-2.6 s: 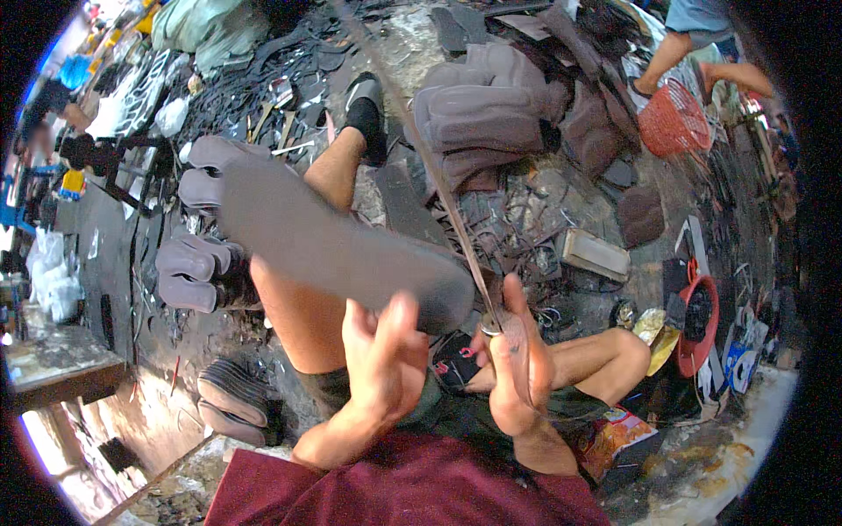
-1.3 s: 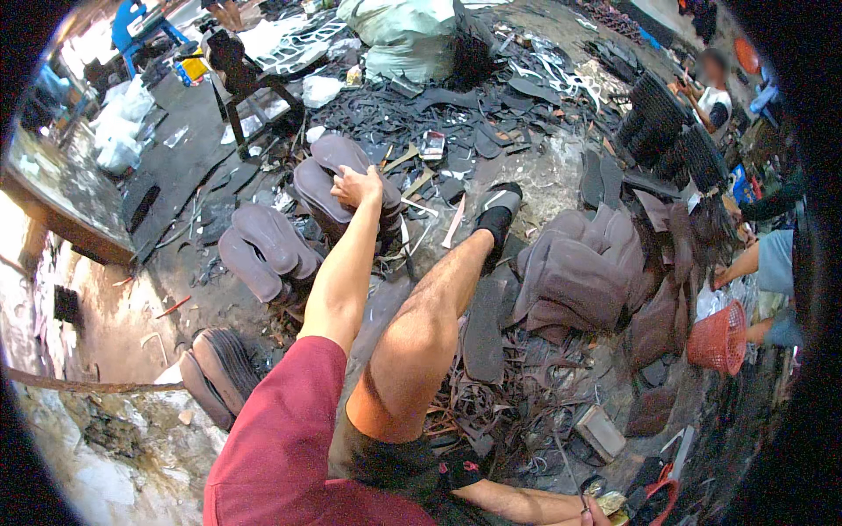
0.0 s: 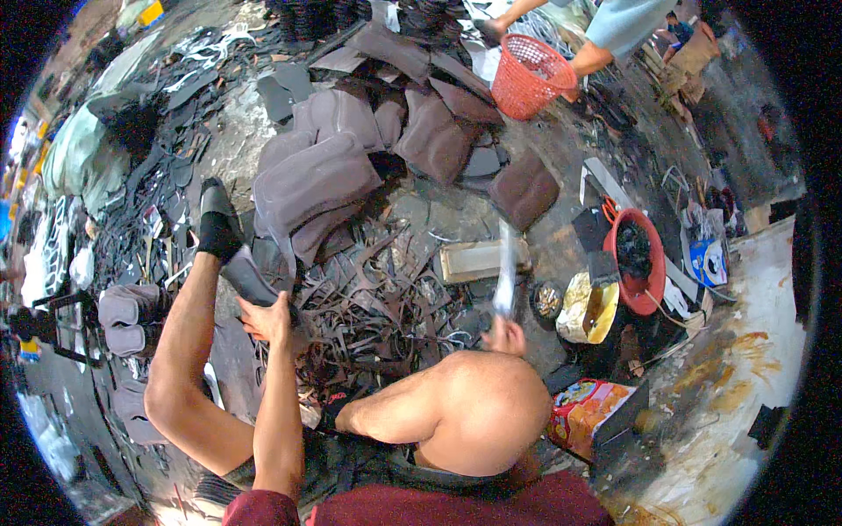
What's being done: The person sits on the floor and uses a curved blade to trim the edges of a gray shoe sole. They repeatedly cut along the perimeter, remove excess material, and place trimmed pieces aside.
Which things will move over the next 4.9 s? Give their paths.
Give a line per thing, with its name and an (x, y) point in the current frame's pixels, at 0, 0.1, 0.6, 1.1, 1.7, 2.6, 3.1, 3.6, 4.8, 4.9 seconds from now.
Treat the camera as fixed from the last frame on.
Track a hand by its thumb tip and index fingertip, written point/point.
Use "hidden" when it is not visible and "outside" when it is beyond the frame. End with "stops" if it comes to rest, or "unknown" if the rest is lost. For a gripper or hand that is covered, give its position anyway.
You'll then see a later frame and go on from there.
long curved knife with wooden handle: (507, 274) (479, 250) (513, 251) (472, 317) (378, 439) (238, 400) (293, 424) (220, 444) (302, 415) (270, 395)
gray shoe sole with white scuff: (254, 281) (247, 279) (208, 352) (230, 388) (244, 440) (243, 484) (248, 484) (256, 478) (225, 391) (237, 387)
left hand: (284, 297)/(231, 299) (274, 294)/(217, 291) (186, 357)/(192, 341) (216, 373)/(220, 347) (248, 426)/(246, 404) (220, 429)/(230, 403) (248, 448)/(255, 421) (277, 461)/(278, 438) (253, 412)/(265, 398) (254, 410)/(273, 402)
right hand: (490, 309)/(493, 311) (479, 293)/(481, 295) (505, 292)/(523, 274) (538, 321)/(544, 307) (458, 454)/(439, 439) (330, 446)/(312, 419) (368, 446)/(345, 430) (304, 418)/(257, 411) (407, 449)/(394, 433) (368, 438)/(352, 419)

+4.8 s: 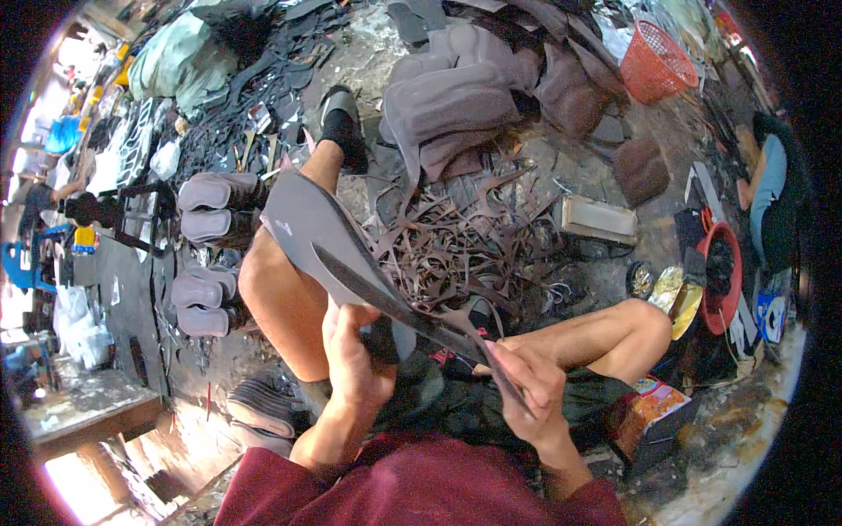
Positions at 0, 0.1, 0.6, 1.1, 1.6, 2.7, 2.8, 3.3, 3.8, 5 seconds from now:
long curved knife with wooden handle: (401, 313) (374, 283) (391, 286) (389, 243) (432, 366) (370, 188) (412, 171) (467, 330) (354, 293) (593, 147)
gray shoe sole with white scuff: (335, 260) (348, 260) (324, 265) (346, 304) (316, 370) (267, 308) (295, 250) (348, 265) (341, 284) (186, 215)
left hand: (352, 297)/(368, 285) (353, 295)/(375, 291) (345, 301)/(366, 294) (362, 333)/(358, 300) (307, 337)/(325, 321) (309, 378)/(340, 314) (357, 319)/(362, 280) (374, 293)/(369, 269) (377, 347)/(368, 315) (196, 251)/(188, 239)
right hand: (502, 372)/(496, 349) (468, 350)/(460, 324) (466, 337)/(457, 314) (399, 268)/(386, 239) (493, 394)/(483, 376) (461, 317)/(449, 283) (478, 331)/(476, 286) (520, 385)/(518, 360) (453, 339)/(437, 309) (534, 228)/(526, 211)

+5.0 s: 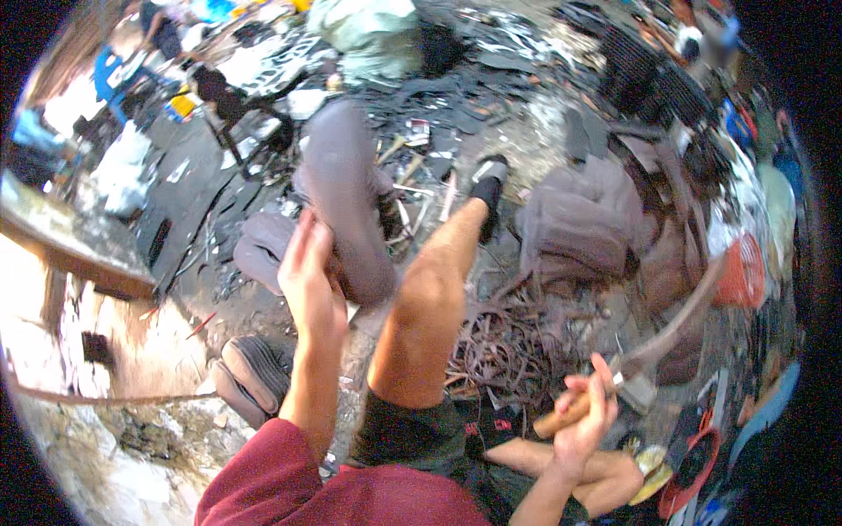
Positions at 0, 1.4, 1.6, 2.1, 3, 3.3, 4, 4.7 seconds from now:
long curved knife with wooden handle: (664, 335) (649, 352) (585, 403) (493, 420) (475, 257) (465, 256) (459, 267) (645, 291)
gray shoe sole with white scuff: (347, 200) (315, 194) stops
gray shoe sole with brown backing: (581, 250) (507, 330) (469, 291) (452, 317) (455, 316) (458, 323) (463, 376) (445, 422)
gray shoe sole with brown backing: (584, 221) (551, 334) (528, 289) (514, 315) (516, 325) (521, 339) (537, 378) (540, 371)
left hand: (325, 232)/(315, 212) (521, 337)/(516, 325) (485, 310)/(467, 288) (458, 324)/(450, 306) (461, 339)/(451, 320) (457, 364)/(452, 335) (480, 377)/(472, 349) (476, 369)/(503, 407)
right hand: (598, 373)/(595, 357) (577, 416)/(587, 411) (547, 472)/(564, 452) (509, 471)/(513, 453) (484, 374)/(490, 350) (485, 377)/(498, 352) (494, 390)/(521, 358) (531, 379)/(537, 320)

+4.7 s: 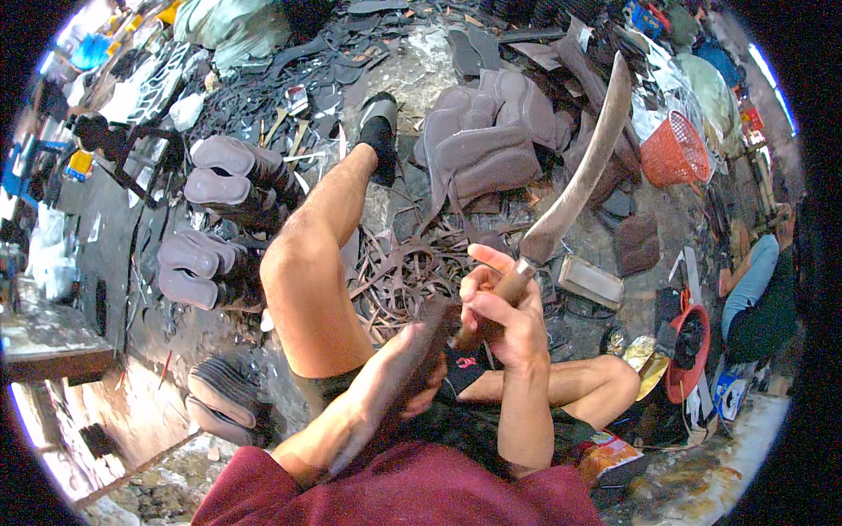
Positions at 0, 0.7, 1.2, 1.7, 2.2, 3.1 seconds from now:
long curved knife with wooden handle: (581, 184) (605, 264) (611, 368) (607, 339) (599, 389) (442, 341)
gray shoe sole with brown backing: (401, 381) (449, 379) (455, 409) (438, 409) (432, 421) (356, 359)
left hand: (414, 316)/(456, 349) (440, 335)/(443, 336) (434, 406)/(436, 392) (430, 365)/(427, 379) (429, 391)/(435, 381) (354, 327)/(340, 289)
right hand: (473, 312)/(465, 245) (482, 344)/(486, 320) (498, 361)/(506, 351) (483, 360)/(489, 347) (475, 376)/(479, 367) (488, 405)/(490, 380)

